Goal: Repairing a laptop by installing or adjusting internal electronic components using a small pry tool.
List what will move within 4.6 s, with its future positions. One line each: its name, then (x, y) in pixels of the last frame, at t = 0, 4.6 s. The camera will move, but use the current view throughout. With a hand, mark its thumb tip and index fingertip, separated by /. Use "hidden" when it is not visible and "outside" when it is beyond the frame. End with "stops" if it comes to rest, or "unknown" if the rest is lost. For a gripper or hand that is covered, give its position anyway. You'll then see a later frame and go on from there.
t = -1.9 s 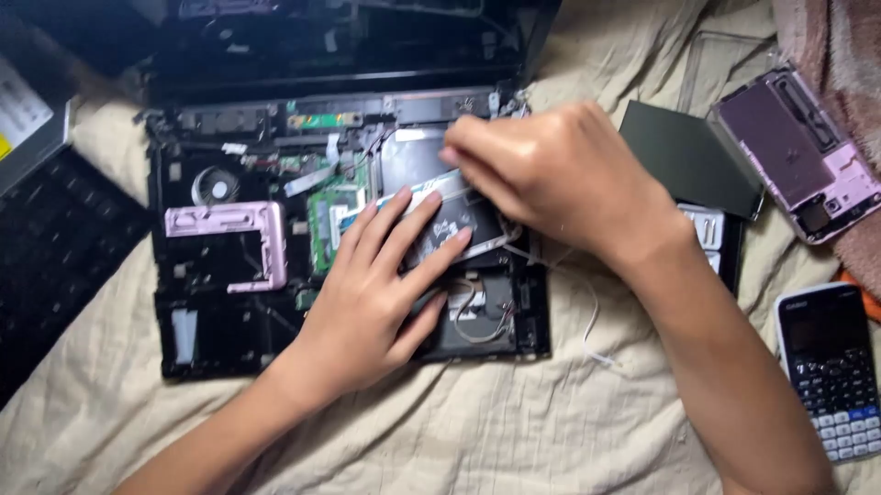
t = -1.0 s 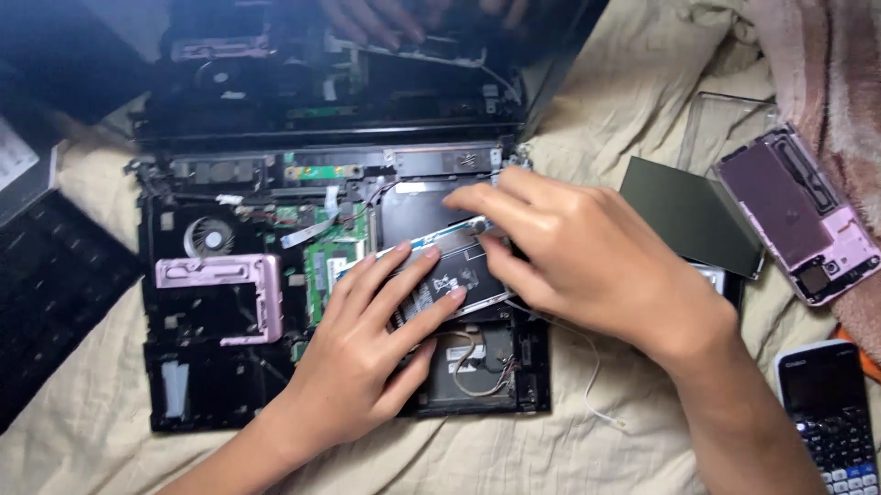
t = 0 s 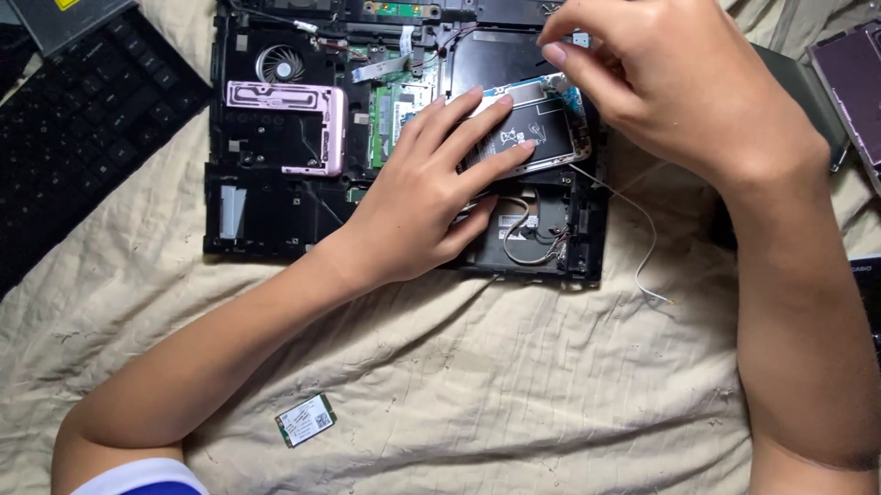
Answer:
opened smartphone with exposed battery: (504, 133) (483, 134)
left hand: (489, 196)/(528, 146) (498, 186)/(502, 129)

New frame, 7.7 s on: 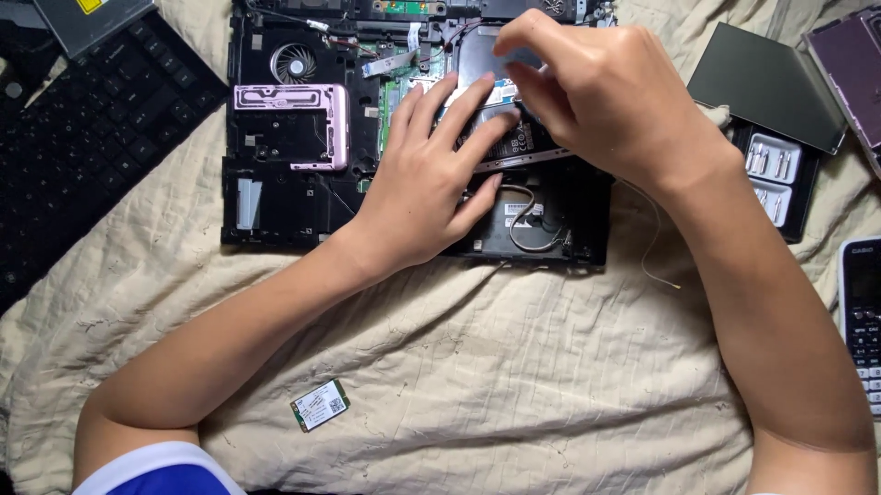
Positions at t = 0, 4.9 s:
left hand: (500, 175)/(509, 120) (490, 155)/(458, 72)

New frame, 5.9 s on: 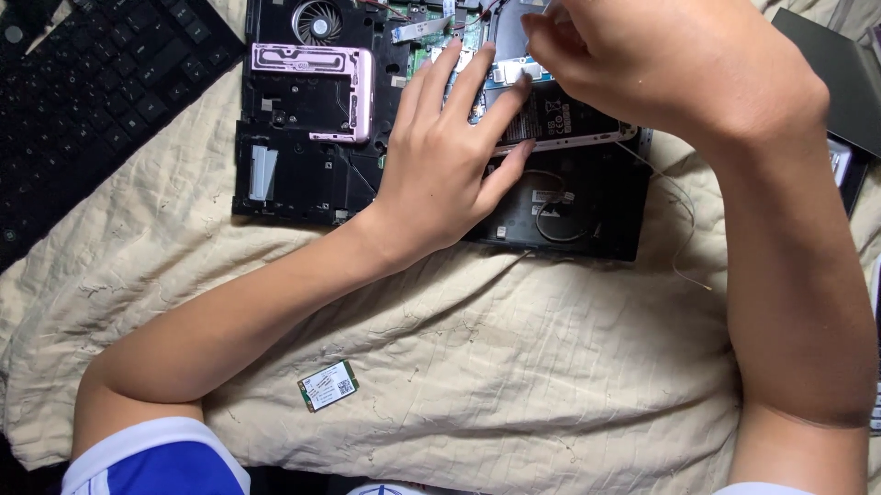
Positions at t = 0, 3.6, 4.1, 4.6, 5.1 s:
opened smartphone with exposed battery: (540, 103) (567, 109) (600, 102) (592, 103) (586, 109)
slim silver precision screwdriver: (553, 11) (582, 24) hidden hidden hidden
left hand: (530, 138)/(522, 84) (533, 141)/(487, 90) (527, 143)/(518, 93) stops
right hand: (558, 25)/(606, 44) (600, 35)/(549, 5) unknown

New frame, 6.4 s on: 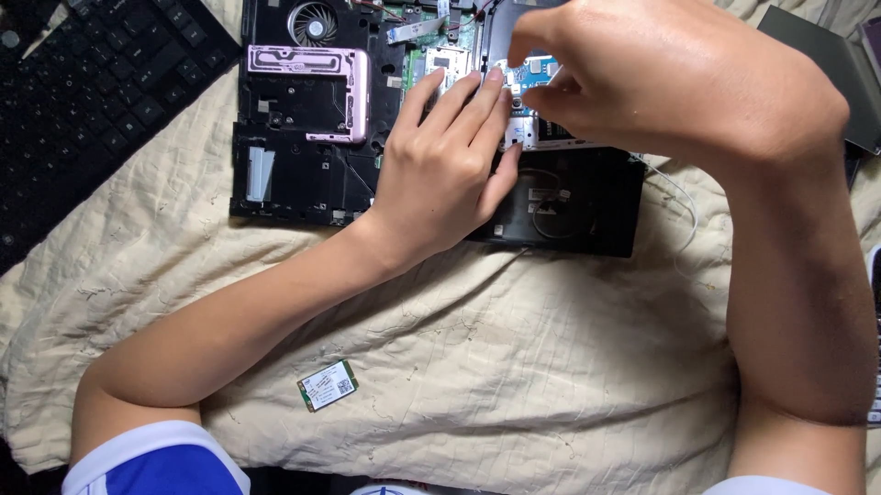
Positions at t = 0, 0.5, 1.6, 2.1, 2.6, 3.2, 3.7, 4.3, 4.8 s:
opened smartphone with exposed battery: (556, 127) (553, 125) (561, 119) (560, 119) (557, 123) (576, 111) (571, 108) (572, 115) (552, 121)
right hand: (542, 100)/(569, 94) (566, 96)/(533, 81) (537, 80)/(570, 82) (524, 69)/(551, 56) (535, 77)/(555, 67) (538, 31)/(528, 8) (511, 17)/(541, 14) (539, 38)/(503, 5) (537, 48)/(512, 4)

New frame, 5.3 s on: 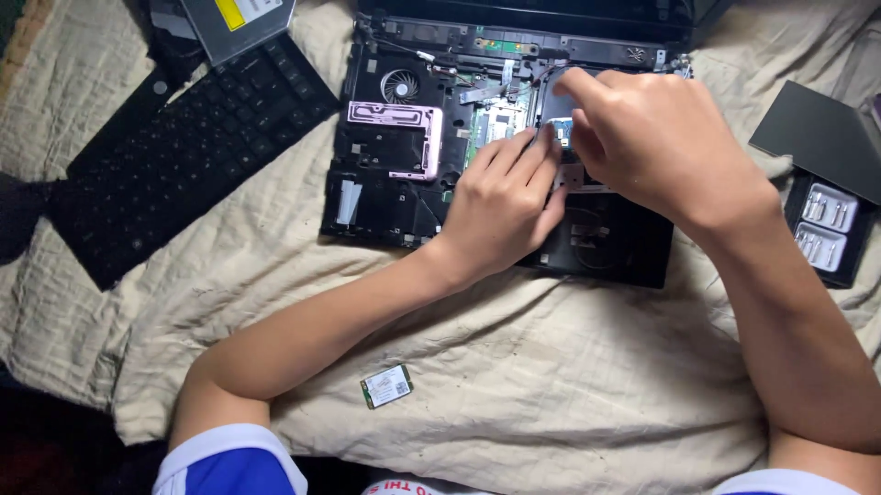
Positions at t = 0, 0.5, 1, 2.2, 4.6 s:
opened smartphone with exposed battery: (581, 168) (587, 174) (602, 163) (606, 172) (642, 152)
left hand: (561, 184)/(558, 139) (556, 185)/(553, 158) (562, 179)/(571, 140) (558, 197)/(566, 150) (538, 174)/(584, 140)
right hand: (588, 124)/(585, 102) (555, 102)/(584, 105) (592, 90)/(560, 42) (594, 108)/(578, 86) (737, 90)/(735, 90)

